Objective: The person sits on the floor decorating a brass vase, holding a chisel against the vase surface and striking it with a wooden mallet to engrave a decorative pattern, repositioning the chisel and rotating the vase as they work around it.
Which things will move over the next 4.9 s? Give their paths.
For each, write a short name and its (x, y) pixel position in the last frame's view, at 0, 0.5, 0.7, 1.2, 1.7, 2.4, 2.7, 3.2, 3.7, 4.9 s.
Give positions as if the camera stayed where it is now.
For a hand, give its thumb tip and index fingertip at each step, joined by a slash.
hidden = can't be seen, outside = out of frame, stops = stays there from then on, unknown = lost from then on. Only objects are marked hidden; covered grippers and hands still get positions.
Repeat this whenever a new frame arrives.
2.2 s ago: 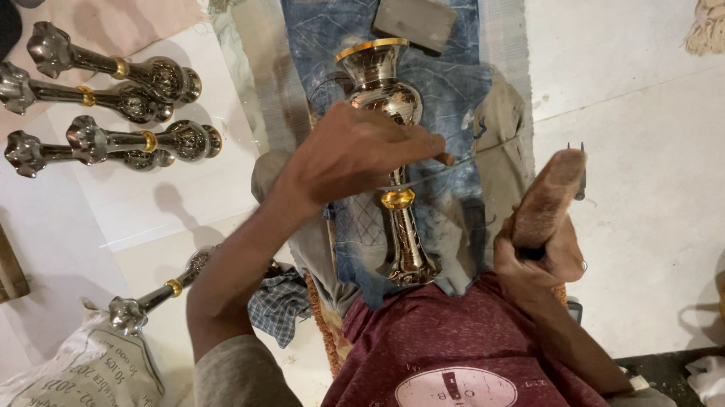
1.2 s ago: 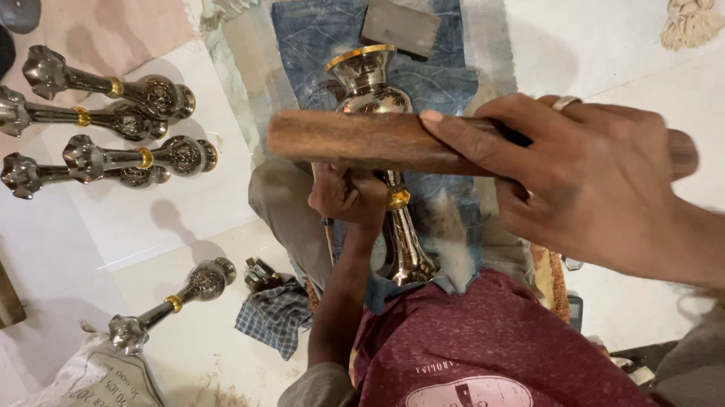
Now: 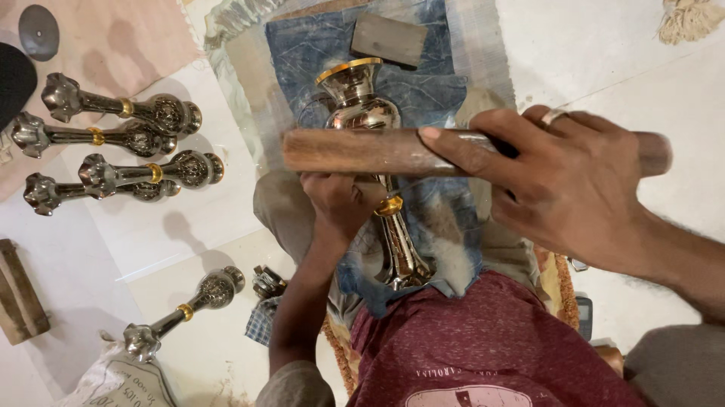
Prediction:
long wooden mallet stick: (476, 153) (471, 146) (478, 183) (483, 192) (486, 198) (477, 143) (430, 146) (428, 143) (465, 133) (482, 178)
small metal chisel: hidden (362, 130) (378, 124) (419, 147) (416, 152) hidden hidden hidden hidden (402, 125)
left hand: (365, 173)/(368, 157) (360, 142)/(370, 122) (369, 137)/(391, 112) (383, 135)/(431, 138) (394, 142)/(424, 147) (349, 158)/(352, 148) (351, 162)/(351, 165) (346, 157)/(349, 155) (363, 163)/(366, 153) (378, 134)/(414, 115)
right hand: (488, 165)/(457, 135) (496, 185)/(492, 129) (479, 225)/(489, 173) (487, 234)/(501, 186) (490, 218)/(502, 191) (521, 177)/(464, 123) (497, 169)/(400, 128) (479, 164)/(389, 124) (470, 147)/(396, 116) (483, 222)/(499, 171)

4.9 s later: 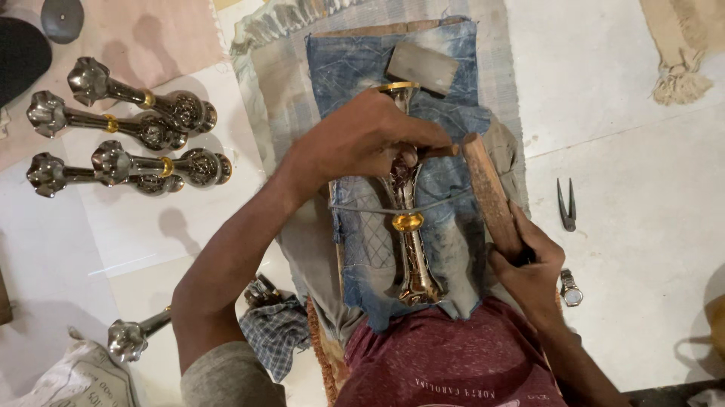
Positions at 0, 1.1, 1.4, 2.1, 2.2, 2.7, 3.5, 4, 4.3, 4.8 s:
long wooden mallet stick: (496, 207) (496, 142) (472, 140) (482, 129) (491, 116) (444, 110) (427, 114) (444, 128) (466, 138) (509, 158)
small metal chisel: (439, 150) hidden hidden (368, 156) (367, 144) hidden hidden hidden hidden (369, 148)
left hand: (414, 156)/(453, 142) (373, 163)/(381, 139) (370, 170)/(372, 152) (359, 163)/(354, 135) (358, 156)/(357, 128) (359, 155)/(358, 139) (361, 163)/(358, 158) (367, 166)/(371, 155) (375, 171)/(376, 150) (364, 148)/(377, 138)
right hand: (493, 248)/(513, 202) (555, 175)/(495, 117) (535, 164)/(453, 120) (536, 154)/(461, 107) (545, 145)/(473, 92) (493, 131)/(395, 91) (440, 152)/(342, 121) (509, 151)/(406, 114) (516, 170)/(443, 108) (547, 198)/(518, 129)

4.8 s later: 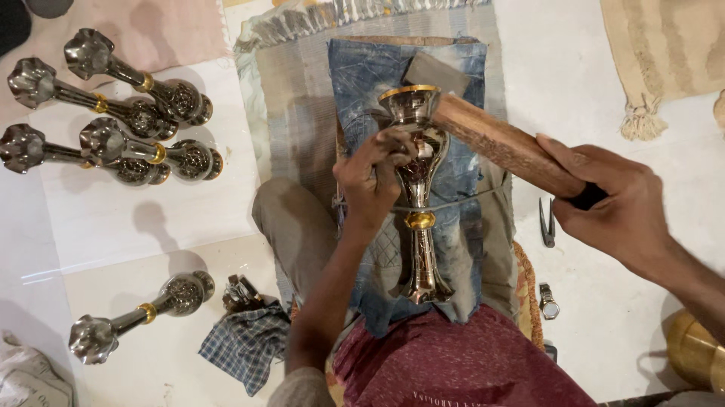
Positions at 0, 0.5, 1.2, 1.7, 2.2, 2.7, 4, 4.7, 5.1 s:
long wooden mallet stick: (530, 162) (512, 144) (478, 162) (445, 321) (439, 328) (485, 201) (509, 229) (501, 236) (487, 239)
small metal chisel: (399, 142) hidden hidden (352, 156) (403, 164) (408, 174) (443, 188) (428, 184) (450, 180)
left hand: (394, 143)/(409, 132) (385, 154)/(398, 141) (356, 155)/(346, 150) (371, 158)/(352, 136) (412, 167)/(413, 152) (392, 184)/(398, 163) (423, 182)/(445, 180) (416, 174)/(438, 173) (433, 173)/(456, 176)
right hand: (562, 201)/(542, 135) (550, 174)/(506, 126) (512, 190)/(449, 144) (448, 318)/(455, 281) (458, 311)/(450, 290) (498, 240)/(511, 195) (522, 258)/(531, 221) (506, 274)/(525, 230) (484, 277)/(505, 235)

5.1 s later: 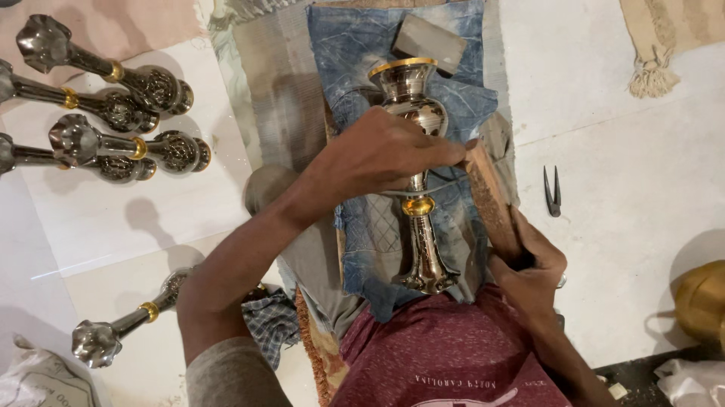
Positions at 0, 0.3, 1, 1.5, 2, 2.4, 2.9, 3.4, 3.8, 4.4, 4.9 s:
long wooden mallet stick: (497, 213) (511, 221) (519, 171) (501, 150) (534, 134) (540, 180) (498, 204) (514, 193) (542, 157) (527, 127) (521, 85)
small metal chisel: (455, 151) (454, 172) (418, 154) (394, 142) (415, 143) (432, 145) (454, 146) (442, 144) (420, 140) (386, 134) (385, 125)
left hand: (436, 145)/(462, 147) (442, 156)/(461, 159) (401, 171)/(404, 149) (383, 150)/(385, 122) (395, 152)/(403, 137) (407, 164)/(428, 148) (428, 139)/(462, 138) (428, 138)/(456, 138) (389, 150)/(410, 121) (376, 147)/(382, 124) (375, 136)/(380, 119)
right hand: (495, 253)/(517, 207) (516, 237)/(529, 220) (559, 199)/(536, 156) (542, 191)/(527, 132) (564, 172)/(532, 118) (564, 206)/(573, 164) (495, 244)/(513, 198) (522, 215)/(536, 197) (569, 185)/(564, 137) (582, 168)/(534, 104) (566, 116)/(497, 45)

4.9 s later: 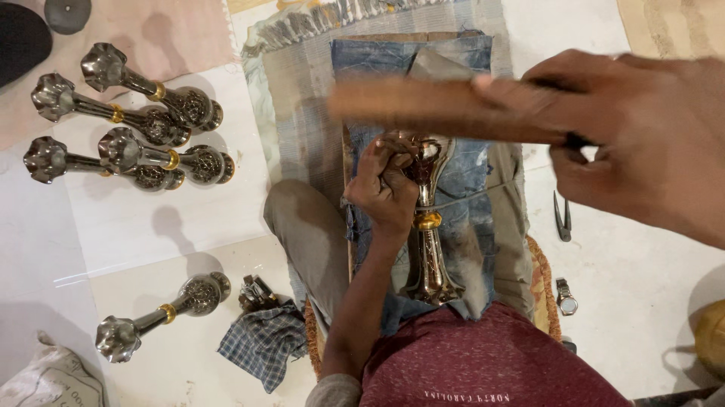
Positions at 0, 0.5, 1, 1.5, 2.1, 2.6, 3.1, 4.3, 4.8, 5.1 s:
long wooden mallet stick: (515, 113) (524, 130) (537, 174) (571, 198) (518, 115) (495, 127) (468, 69) (532, 125) (453, 82) (435, 73)
small metal chisel: (397, 145) (407, 147) (432, 140) (442, 156) (390, 156) (381, 148) (371, 138) (391, 138) (379, 143) (382, 143)
left hand: (387, 155)/(392, 139) (393, 156)/(408, 132) (411, 145)/(442, 129) (416, 149)/(449, 146) (384, 149)/(398, 130) (382, 171)/(388, 146) (376, 141)/(378, 132) (401, 135)/(411, 119) (374, 150)/(378, 125) (378, 161)/(376, 138)
right hand: (557, 141)/(493, 80) (577, 161)/(523, 109) (541, 219)/(548, 160) (557, 208)/(578, 180) (572, 135)/(496, 93) (546, 141)/(442, 98) (516, 98)/(443, 35) (578, 157)/(528, 95) (515, 96)/(430, 51) (490, 89)/(401, 51)

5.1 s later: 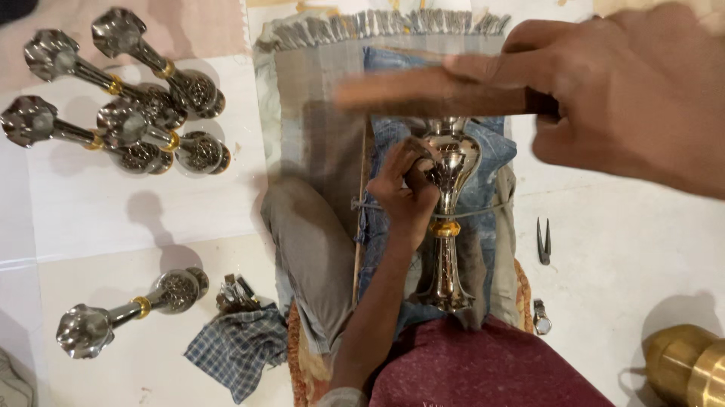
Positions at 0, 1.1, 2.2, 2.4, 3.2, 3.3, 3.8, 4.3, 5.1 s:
long wooden mallet stick: (504, 90) (514, 86) (455, 55) (448, 75) (474, 327) (469, 342) (463, 351) (536, 253) (588, 215)
small metal chisel: (423, 150) (420, 133) (399, 146) (381, 148) (402, 184) (416, 222) (423, 249) (497, 128) (517, 158)
left hand: (414, 167)/(419, 144) (412, 133)/(425, 125) (412, 155)/(410, 141) (397, 143)/(382, 133) (419, 192)/(407, 171) (433, 234)/(423, 212) (437, 256)/(424, 237) (482, 143)/(515, 118) (491, 153)/(534, 147)
right hand: (554, 111)/(475, 66) (545, 110)/(493, 62) (442, 121)/(412, 88) (470, 95)/(421, 73) (466, 322)/(479, 283) (472, 328)/(475, 287) (472, 317)/(468, 305) (517, 285)/(522, 263) (541, 251)/(567, 218)

